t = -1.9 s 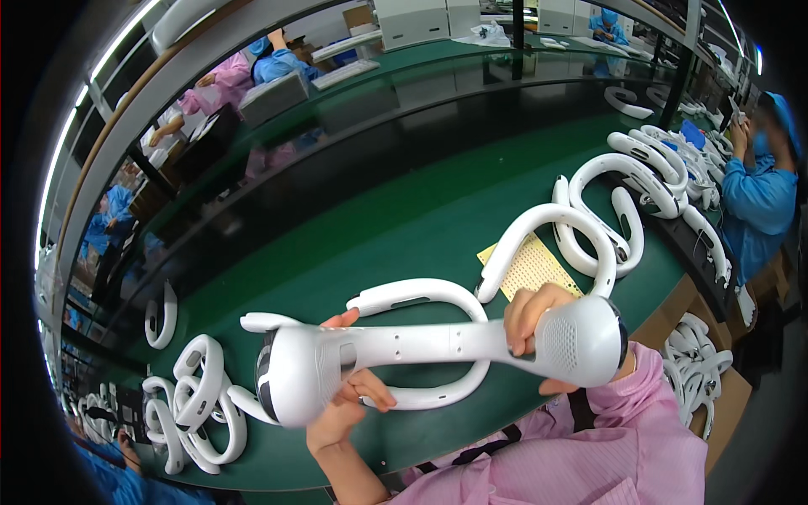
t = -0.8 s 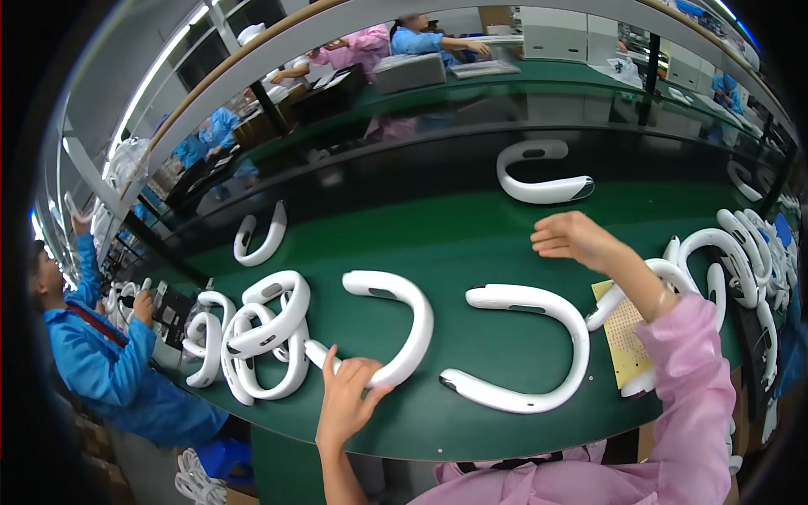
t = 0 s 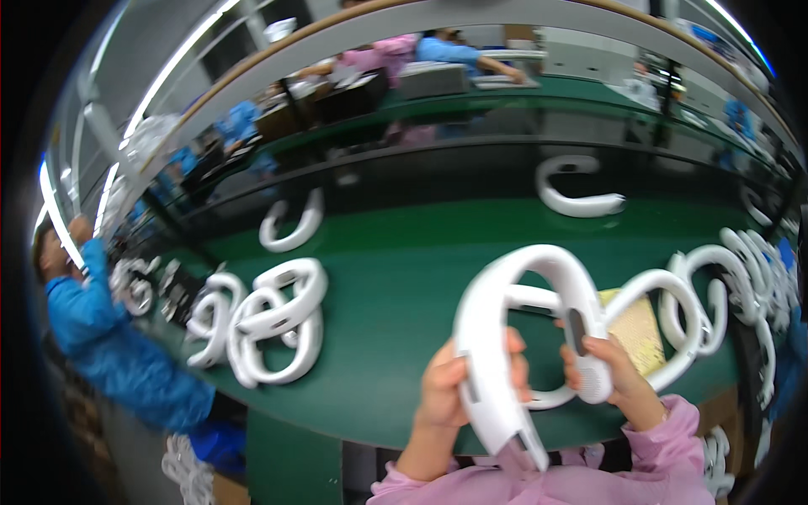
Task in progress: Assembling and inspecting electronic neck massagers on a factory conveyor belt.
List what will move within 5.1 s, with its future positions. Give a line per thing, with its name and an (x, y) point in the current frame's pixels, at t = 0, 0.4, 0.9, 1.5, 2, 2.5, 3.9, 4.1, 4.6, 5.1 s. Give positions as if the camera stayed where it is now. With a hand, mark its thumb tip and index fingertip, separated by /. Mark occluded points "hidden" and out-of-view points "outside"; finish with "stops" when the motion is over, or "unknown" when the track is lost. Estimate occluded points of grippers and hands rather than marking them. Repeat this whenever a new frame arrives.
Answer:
white U-shaped neck massager: (520, 263) (517, 259) (560, 250) (607, 253) (532, 308) (599, 247) (563, 351) (548, 356) (544, 358) (549, 266)
left hand: (451, 360)/(514, 326) (474, 330)/(520, 301) (530, 312)/(563, 290) (529, 380)/(538, 312) (487, 294)/(475, 273) (504, 310)/(516, 304) (483, 309)/(507, 278) (476, 306)/(501, 279) (475, 278)/(489, 241) (491, 211)/(504, 196)
right hand: (589, 341)/(565, 325) (587, 333)/(566, 318) (576, 327)/(556, 328) (597, 328)/(586, 315) (590, 416)/(596, 330) (593, 348)/(587, 322) (615, 253)/(587, 273) (616, 251)/(585, 268) (591, 244)/(587, 255) (585, 206)/(586, 216)

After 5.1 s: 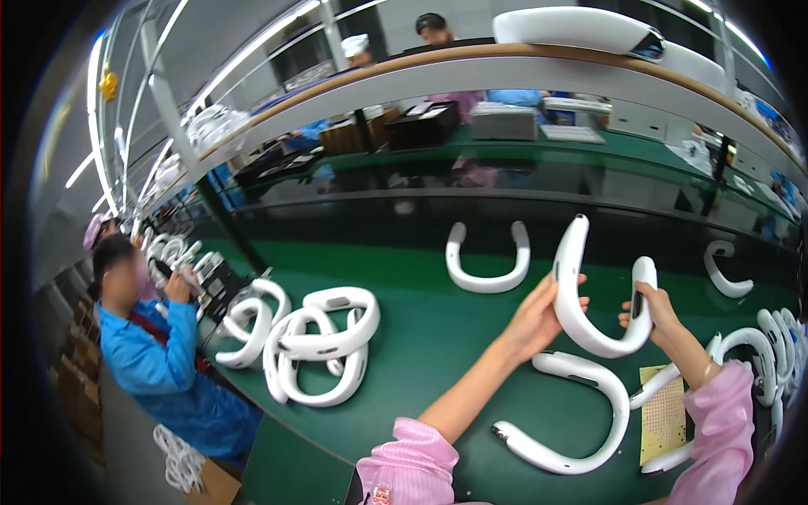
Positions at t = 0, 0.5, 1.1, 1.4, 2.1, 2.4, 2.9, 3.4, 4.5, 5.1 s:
white U-shaped neck massager: (603, 347) (637, 272) stops
white U-shaped neck massager: (486, 284) (521, 272) (640, 348) (616, 355) (655, 356) (665, 358) (671, 362) (595, 371) (630, 434) (614, 309)
left hand: (555, 283)/(568, 267) (515, 284)/(505, 274) (544, 424)/(575, 399) (523, 423)/(559, 392) (633, 412)/(636, 385) (639, 426)/(641, 386) (624, 442)/(628, 399) (544, 366)/(534, 345) (550, 407)/(548, 375) (556, 475)/(572, 449)
right hand: (639, 282)/(638, 291) (627, 306)/(634, 278) (645, 410)/(639, 389) (629, 419)/(621, 406) (627, 399)/(610, 395) (629, 403)/(612, 398) (632, 399)/(618, 392) (637, 461)/(654, 394) (690, 379)/(679, 354) (672, 278)/(662, 286)

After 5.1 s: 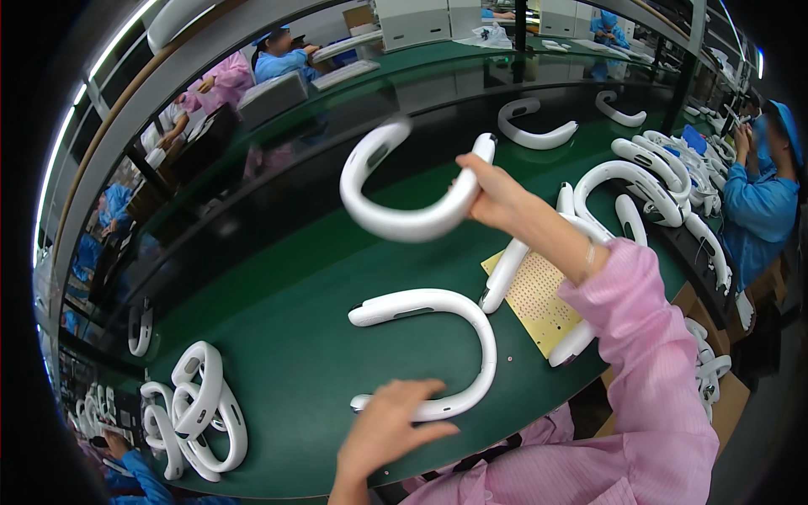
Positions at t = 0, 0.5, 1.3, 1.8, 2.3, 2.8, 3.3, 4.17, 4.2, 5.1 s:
white U-shaped neck massager: (398, 225) (539, 122) stops
white U-shaped neck massager: (486, 347) (345, 269) (383, 275) (419, 279) (426, 283) (424, 326) (363, 347) (450, 320) (451, 319) (421, 375)
left hand: (445, 420)/(441, 388) (296, 419)/(346, 357) (324, 392)/(381, 367) (404, 390)/(429, 353) (411, 395)/(434, 360) (389, 378)/(338, 350) (356, 332)/(369, 315) (384, 411)/(372, 350) (398, 422)/(372, 355) (318, 297)/(360, 303)
right hand: (458, 156)/(457, 170) (470, 304)/(446, 251) (467, 317)/(448, 316) (452, 317)/(437, 333) (451, 319)/(434, 334) (499, 335)/(493, 269) (463, 424)/(416, 335) (519, 308)/(515, 249) (523, 307)/(518, 247) (454, 243)/(463, 244)

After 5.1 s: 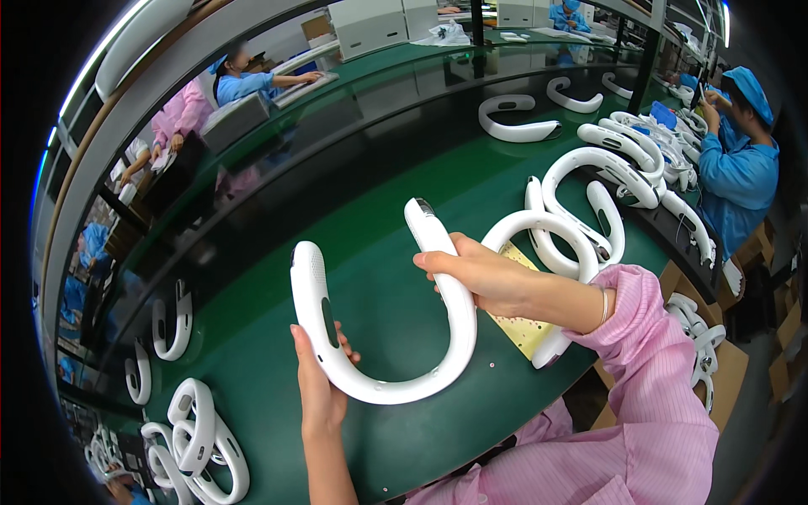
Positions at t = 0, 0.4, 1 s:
white U-shaped neck massager: (401, 391) (290, 287) (313, 265)
left hand: (290, 326)/(333, 326) (313, 317)/(309, 295) (334, 282)/(330, 255)
right hand: (415, 258)/(428, 256) (495, 207)/(420, 279) (453, 345)/(423, 319)

